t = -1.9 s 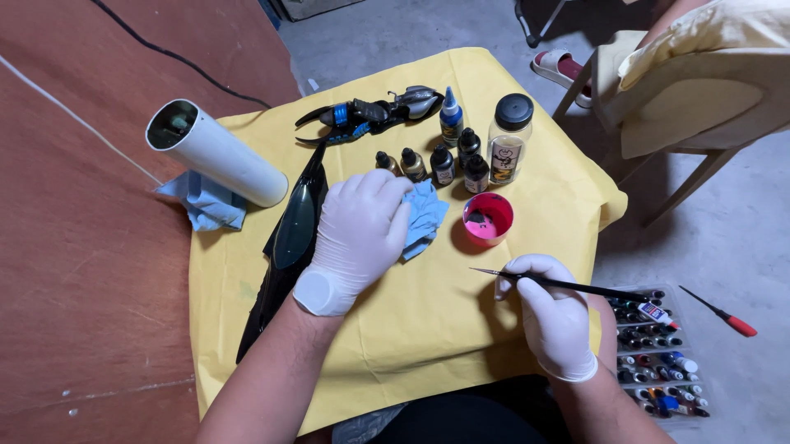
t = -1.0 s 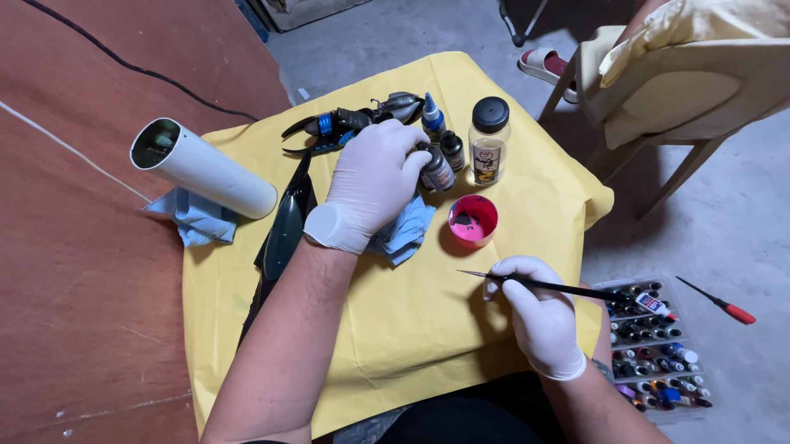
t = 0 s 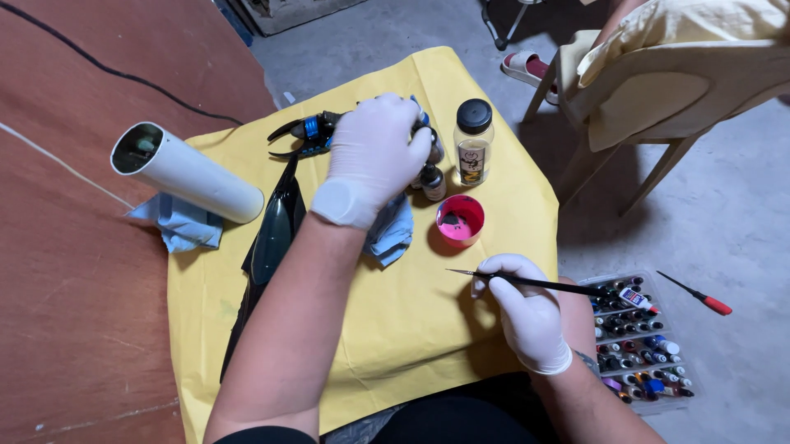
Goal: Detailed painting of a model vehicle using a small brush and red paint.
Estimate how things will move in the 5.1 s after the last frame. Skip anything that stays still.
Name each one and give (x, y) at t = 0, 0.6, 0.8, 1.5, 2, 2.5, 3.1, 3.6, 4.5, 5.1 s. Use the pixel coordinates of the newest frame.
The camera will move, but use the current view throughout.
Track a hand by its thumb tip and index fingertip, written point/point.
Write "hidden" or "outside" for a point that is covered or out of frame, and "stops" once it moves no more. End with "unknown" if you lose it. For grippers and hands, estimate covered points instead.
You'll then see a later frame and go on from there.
black-handled fine paintbrush: (541, 284) (544, 295) (525, 307) (452, 355) (487, 353) (484, 359) (479, 340) (531, 354) (528, 366) (506, 364)
dark paint dropper bottle: (433, 147) (342, 333) (375, 332) (346, 396) outside outside (462, 365) (503, 379) (475, 337) (454, 335)
left hand: (420, 130)/(407, 134) (304, 324)/(323, 310) (350, 334)/(352, 312) (360, 420)/(337, 383) outside outside/(334, 433) (376, 401)/(358, 373) (366, 376)/(360, 357) (365, 372)/(362, 352) (367, 371)/(367, 351)
right hand: (490, 278)/(484, 269) (513, 274)/(500, 252) (501, 283)/(491, 263) (419, 380)/(424, 309) (464, 345)/(462, 312) (460, 354)/(454, 319) (469, 381)/(466, 338) (514, 382)/(500, 349) (479, 347)/(475, 323) (457, 346)/(455, 313)

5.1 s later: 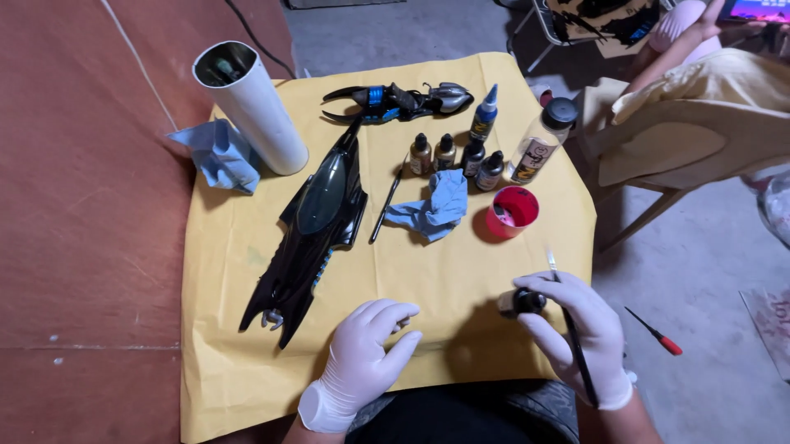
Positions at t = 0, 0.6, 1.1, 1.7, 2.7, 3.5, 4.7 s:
black-handled fine paintbrush: (573, 333) (564, 320) (548, 310) (545, 308) (546, 309) (573, 286) (564, 247)
dark paint dropper bottle: (521, 302) (474, 253) (437, 104) hidden hidden (402, 127) (402, 127)
gold paint bottle with red label: (420, 155) (420, 155) (420, 155) (420, 155) (431, 108) (490, 299) (450, 347)
black bottle cap: (421, 141) (421, 141) (421, 141) (421, 141) (451, 92) (513, 268) (461, 359)
left hand: (415, 331)/(415, 313) (470, 261)/(483, 235) (425, 112)/(436, 95) (388, 122)/(399, 112) (425, 125)/(409, 123) (490, 334)/(496, 306) (441, 336)/(465, 325)
right hand: (522, 313)/(524, 283) (531, 311)/(534, 276) (517, 291)/(517, 270) (514, 291)/(511, 273) (524, 287)/(512, 277) (534, 258)/(526, 271) (523, 243)/(548, 203)

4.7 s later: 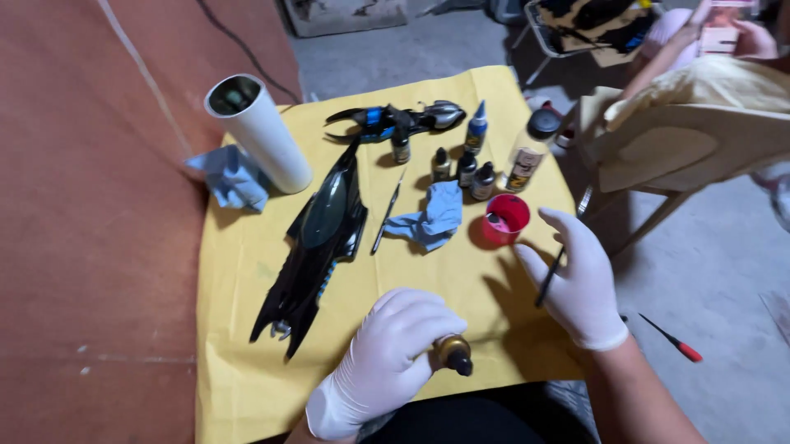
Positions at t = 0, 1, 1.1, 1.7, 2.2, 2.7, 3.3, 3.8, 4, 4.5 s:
black-handled fine paintbrush: (559, 253) (522, 275) (522, 275) (526, 350) (537, 360) (544, 353) (580, 312) (560, 295) stops
gold paint bottle with red label: (451, 352) (429, 316) (430, 305) (467, 326) (480, 359) (471, 337) (456, 304) (460, 243) (466, 243) (475, 246)
black bottle cap: (460, 363) (428, 316) (438, 306) (490, 328) (509, 360) (504, 333) (542, 287) (535, 269) stops
red plastic mixing cup: (505, 218) (485, 261) stops
crumpled blue paper towel: (431, 216) (431, 216) (431, 216) (431, 216) (431, 216) (431, 216) (431, 216) (431, 216) (431, 216) (401, 184)
left hand: (440, 339)/(462, 327) (447, 334)/(441, 297) (438, 315)/(434, 284) (452, 339)/(467, 299) (496, 376)/(497, 340) (487, 349)/(486, 318) (466, 317)/(468, 288) (442, 251)/(459, 226) (436, 246)/(459, 230) (450, 243)/(459, 243)
right hand: (519, 250)/(541, 211) (472, 287)/(514, 247) (471, 287)/(514, 248) (491, 331)/(495, 328) (511, 368)/(510, 351) (500, 344)/(502, 324) (545, 293)/(541, 272) (538, 275)/(535, 254) stops

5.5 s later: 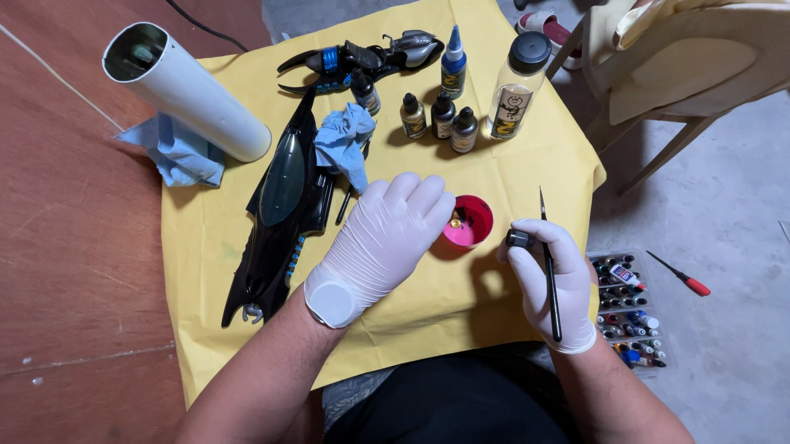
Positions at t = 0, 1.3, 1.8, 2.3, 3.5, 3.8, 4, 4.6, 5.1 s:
black-handled fine paintbrush: (549, 268) (560, 329) (556, 336) (550, 317) (566, 238) (523, 234) (512, 236) (504, 235) (502, 238)
gold paint bottle with red label: (452, 217) (473, 321) (469, 313) (477, 298) (503, 149) stops
black bottle cap: (518, 238) (507, 316) (510, 309) (516, 286) (512, 136) stops
left hand: (421, 213)/(432, 213) (471, 316)/(487, 322) (480, 321)/(487, 309) (490, 317)/(472, 274) (477, 255)/(446, 208) (457, 256)/(450, 214) stops
right hand: (512, 248)/(515, 222) (520, 329)/(503, 300) (515, 315)/(516, 302) (515, 294)/(510, 274) (517, 241)/(510, 230) (485, 231)/(481, 224) (483, 230)/(480, 227) (476, 228)/(474, 225) (473, 234)/(472, 232)

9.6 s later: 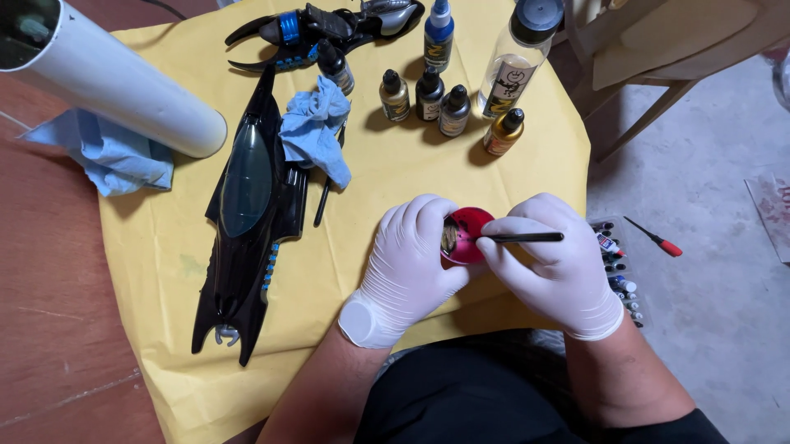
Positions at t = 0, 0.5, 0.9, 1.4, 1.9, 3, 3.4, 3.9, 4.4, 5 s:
black-handled fine paintbrush: (513, 238) (520, 235) (509, 243) (510, 241) (522, 239) (516, 246) (510, 247) (516, 234) (518, 238) (529, 247)

